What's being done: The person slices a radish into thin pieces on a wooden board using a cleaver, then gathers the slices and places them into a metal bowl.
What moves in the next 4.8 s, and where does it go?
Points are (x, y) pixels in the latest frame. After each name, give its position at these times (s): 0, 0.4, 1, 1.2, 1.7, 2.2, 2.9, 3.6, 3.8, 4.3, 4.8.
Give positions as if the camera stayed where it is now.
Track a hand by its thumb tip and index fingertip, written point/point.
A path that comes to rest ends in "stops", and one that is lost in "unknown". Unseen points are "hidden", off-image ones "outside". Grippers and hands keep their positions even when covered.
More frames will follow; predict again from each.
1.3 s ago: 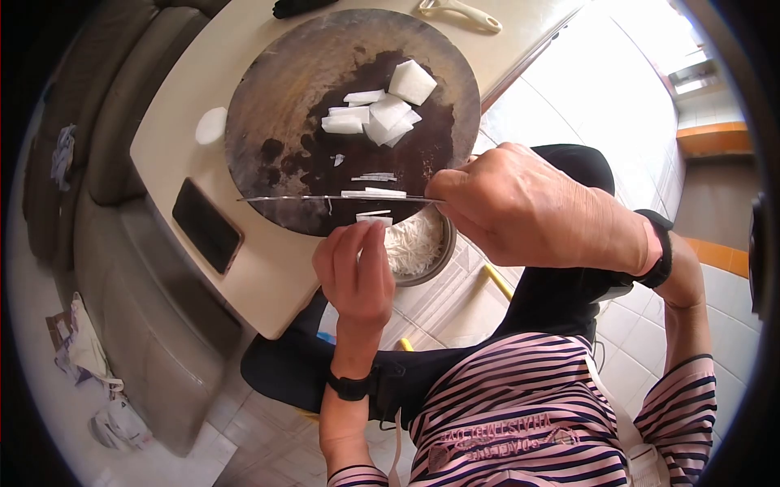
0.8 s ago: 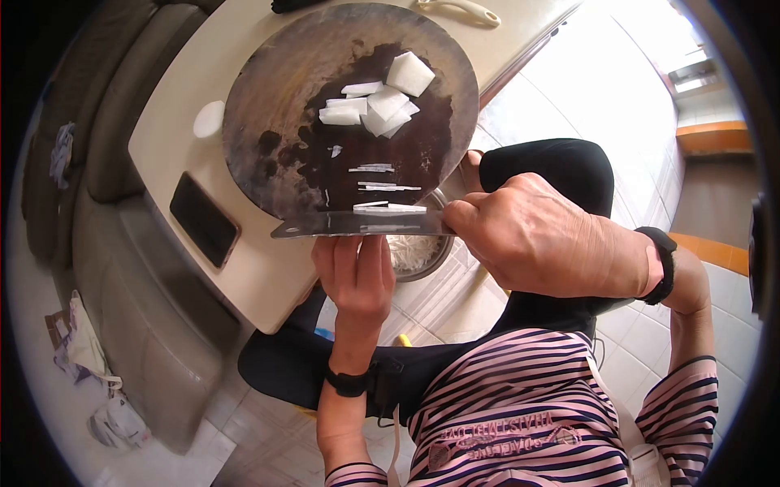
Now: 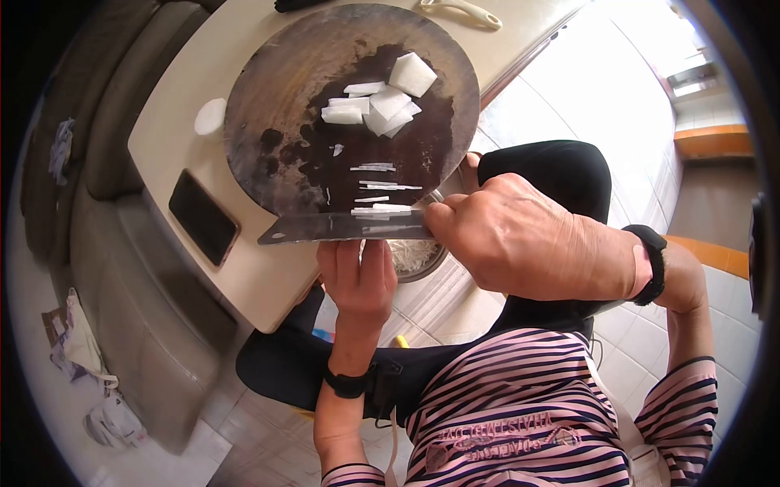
steel cleaver with black handle: (361, 226) (357, 209) (369, 216) (368, 220) (362, 222) (357, 225) (351, 226) (385, 152) (379, 196) (421, 153) (396, 201)
thin white radish strips: (383, 195) (383, 195) (383, 195) (383, 195) (383, 195) (383, 195) (383, 195) (383, 195) (383, 195) (383, 195) (382, 224)
left hand: (377, 236)/(376, 227) (377, 230)/(377, 217) (374, 232)/(373, 220) (374, 231)/(372, 222) (371, 237)/(372, 222) (372, 238)/(372, 223) (370, 241)/(372, 223) (330, 234)/(339, 201) (349, 233)/(374, 198) (330, 249)/(352, 233) (358, 234)/(371, 225)
right hand: (467, 240)/(464, 229) (463, 228)/(461, 220) (477, 218)/(476, 211) (478, 220)/(477, 213) (467, 226)/(463, 218) (461, 226)/(457, 215) (461, 221)/(460, 214) (458, 215)/(487, 248) (446, 247)/(474, 274) (502, 191)/(512, 192) (493, 219)/(487, 210)

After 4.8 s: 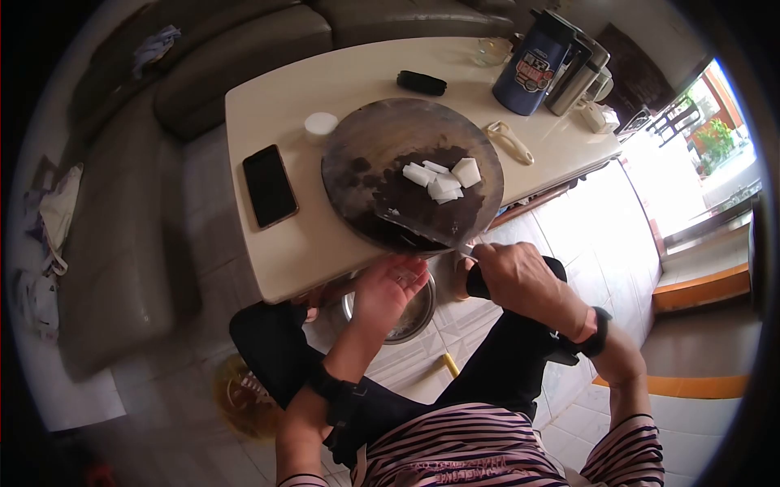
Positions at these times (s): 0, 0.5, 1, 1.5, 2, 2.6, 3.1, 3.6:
steel cleaver with black handle: (433, 239) (439, 252) (427, 289) (453, 315) (451, 330) (462, 324) (471, 317) (468, 314)
thin white radish strips: (411, 254) (399, 276) (381, 276) (418, 327) (409, 323) hidden hidden hidden
left hand: (386, 260)/(398, 258) (381, 258)/(392, 259) (358, 257)/(374, 250) (419, 314)/(417, 301) (409, 306)/(405, 298) (375, 292)/(370, 292) (390, 289)/(390, 281) (424, 202)/(427, 183)
right hand: (489, 271)/(487, 263) (492, 277)/(488, 267) (471, 309)/(470, 305) (468, 352)/(474, 370) (467, 357)/(472, 375) (469, 348)/(471, 364) (472, 338)/(472, 351) (467, 334)/(467, 344)

